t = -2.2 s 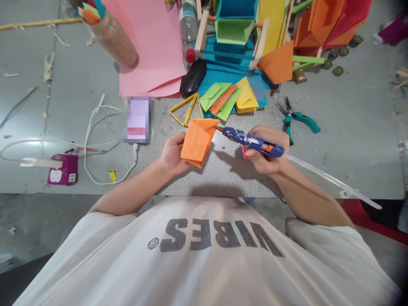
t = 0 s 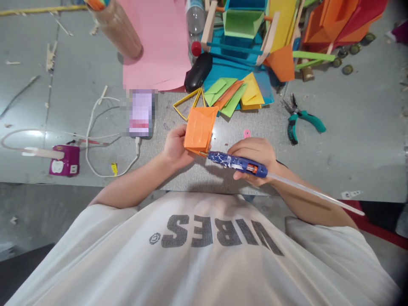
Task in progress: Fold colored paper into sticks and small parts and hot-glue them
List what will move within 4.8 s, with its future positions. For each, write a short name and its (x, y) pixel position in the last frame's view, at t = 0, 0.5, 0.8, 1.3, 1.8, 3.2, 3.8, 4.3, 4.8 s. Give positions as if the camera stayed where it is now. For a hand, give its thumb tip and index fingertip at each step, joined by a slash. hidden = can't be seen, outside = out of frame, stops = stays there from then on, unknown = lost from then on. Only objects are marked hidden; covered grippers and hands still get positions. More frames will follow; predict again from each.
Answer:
blue hot glue gun: (237, 164) (235, 163) (236, 162) (240, 159) (242, 154) (339, 128) stops
orange and yellow folded paper stack: (200, 130) (203, 130) (202, 129) (198, 126) (195, 125) (194, 124) (196, 126) (185, 119) (203, 131)
green folded paper piece: (234, 101) (234, 101) (234, 101) (234, 101) (234, 101) (243, 92) (238, 114) (207, 130) (220, 137)
left hand: (194, 125)/(203, 125) (197, 128)/(200, 131) (195, 128)/(201, 128) (191, 124)/(199, 124) (189, 119)/(196, 123) (188, 120)/(191, 116) (191, 124)/(195, 118) (184, 116)/(192, 112) (198, 127)/(203, 124)
right hand: (232, 181)/(230, 163) (228, 177)/(236, 166) (226, 174)/(239, 166) (232, 172)/(243, 163) (232, 165)/(242, 157) (232, 117)/(225, 114) (250, 128)/(248, 133) (215, 154)/(219, 131) (219, 141)/(226, 137)

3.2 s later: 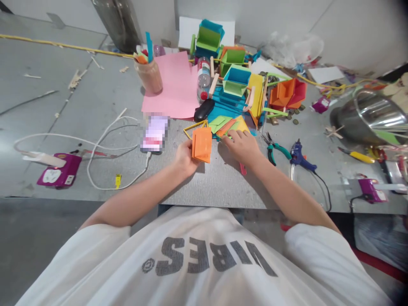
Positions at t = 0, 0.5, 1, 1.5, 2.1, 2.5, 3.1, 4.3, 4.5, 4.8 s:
orange and yellow folded paper stack: (202, 144) (203, 147) (199, 140) (212, 150) (205, 142) (206, 142) (210, 145) (214, 149) stops
green folded paper piece: (238, 127) (234, 140) (221, 146) (229, 150) (237, 140) (234, 143) (229, 147) stops
left hand: (198, 142)/(201, 138) (199, 144)/(204, 140) (197, 138)/(205, 136) (208, 147)/(212, 145) (199, 144)/(202, 139) (204, 144)/(206, 137) (206, 154)/(210, 142) (220, 175)/(212, 142) (218, 174)/(212, 143) (217, 173)/(215, 144)
right hand: (229, 143)/(223, 140) (243, 152)/(241, 155) (223, 167)/(224, 151) (225, 158)/(228, 156) (231, 166)/(242, 153) (224, 169)/(235, 157) (220, 174)/(230, 158) (221, 174)/(228, 156) (220, 173)/(230, 154) (218, 172)/(227, 153)

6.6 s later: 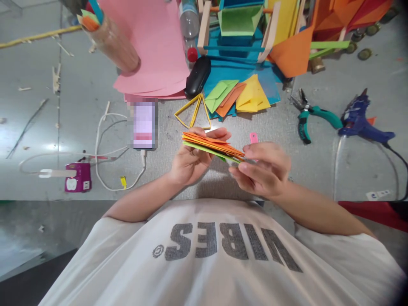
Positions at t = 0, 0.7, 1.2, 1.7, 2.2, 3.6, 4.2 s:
orange and yellow folded paper stack: (212, 143) (221, 137) (221, 137) (208, 132) (212, 139) (215, 162) (219, 161)
green folded paper piece: (211, 152) (221, 133) (218, 133) (208, 141) (213, 149) (213, 169) (217, 167)
left hand: (208, 147)/(204, 138) (212, 135)/(204, 119) (212, 135)/(205, 122) (210, 144)/(196, 126) (209, 151)/(194, 136) (224, 176)/(219, 170) (222, 171)/(214, 165)
right hand: (231, 169)/(235, 172) (245, 144)/(246, 126) (230, 150)/(238, 129) (227, 156)/(232, 149) (231, 161)/(251, 154) (225, 170)/(225, 168) (228, 170)/(230, 163)

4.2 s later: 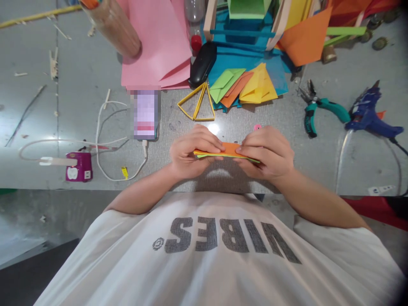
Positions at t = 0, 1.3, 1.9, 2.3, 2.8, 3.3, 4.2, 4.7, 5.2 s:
orange and yellow folded paper stack: (224, 150) (226, 148) (223, 150) (239, 143) (234, 147) (233, 142) (226, 123) (213, 114) (219, 126)
green folded paper piece: (222, 156) (225, 156) (222, 154) (234, 148) (232, 150) (232, 147) (226, 140) (218, 129) (222, 131)
left hand: (228, 160)/(219, 154) (235, 165)/(230, 150) (223, 156)/(216, 150) (227, 147)/(222, 136) (230, 153)/(228, 145) (224, 147)/(220, 147) (230, 145)/(224, 139) (224, 136)/(219, 130) (225, 137)/(223, 134)
right hand: (233, 160)/(235, 153) (234, 155)/(232, 151) (227, 158)/(225, 145) (238, 150)/(242, 145) (233, 154)/(236, 149) (235, 153)/(240, 147) (231, 147)/(239, 155) (226, 148)/(241, 162) (224, 149)/(227, 165)

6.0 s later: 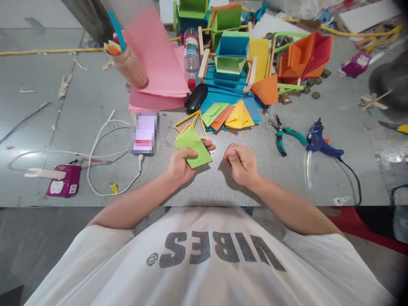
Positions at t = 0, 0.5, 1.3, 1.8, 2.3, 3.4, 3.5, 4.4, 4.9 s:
orange and yellow folded paper stack: (192, 150) (194, 155) (193, 141) (206, 150) (215, 152) (205, 176) (205, 176) (208, 142) (201, 145)
green folded paper piece: (193, 148) (201, 153) (209, 146) (230, 145) (239, 154) (226, 173) (227, 173) (210, 155) (207, 151)
left hand: (198, 153)/(205, 142) (182, 136)/(211, 139) (202, 153)/(201, 140) (202, 149)/(209, 139) (181, 145)/(215, 141) (204, 169)/(213, 159) (206, 169)/(212, 159) (212, 159)/(215, 141) (204, 163)/(213, 138)
right hand: (229, 151)/(224, 162) (250, 145)/(249, 141) (215, 157)/(218, 149) (227, 143)/(231, 145) (220, 150)/(221, 148) (223, 168)/(220, 167) (222, 168)/(220, 167) (218, 160)/(215, 151) (321, 159)/(326, 143)

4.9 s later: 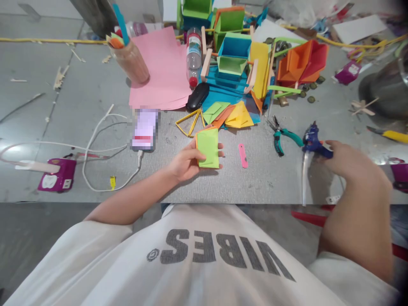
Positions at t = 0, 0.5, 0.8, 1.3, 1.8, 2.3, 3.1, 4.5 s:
blue hot glue gun: (314, 142) (324, 140) (369, 119) (257, 134) (244, 153) (243, 156) (252, 149) (247, 156)
orange and yellow folded paper stack: (202, 142) (201, 139) (196, 137) (194, 134) (200, 137) (201, 138) (206, 141) (201, 139)
green folded paper piece: (208, 149) (209, 146) (205, 142) (203, 138) (210, 140) (211, 142) (215, 149) (211, 144)
left hand: (206, 160)/(214, 136) (205, 149)/(216, 140) (202, 145)/(214, 131) (197, 133)/(213, 137) (204, 142)/(218, 143) (203, 144)/(219, 143) (208, 150)/(222, 151) (203, 145)/(220, 140)
right hand: (315, 160)/(320, 145) (321, 150)/(323, 141) (331, 123)/(335, 125) (256, 144)/(239, 138) (251, 166)/(241, 164) (248, 169)/(245, 166) (252, 162)/(249, 162) (252, 171)/(248, 167)

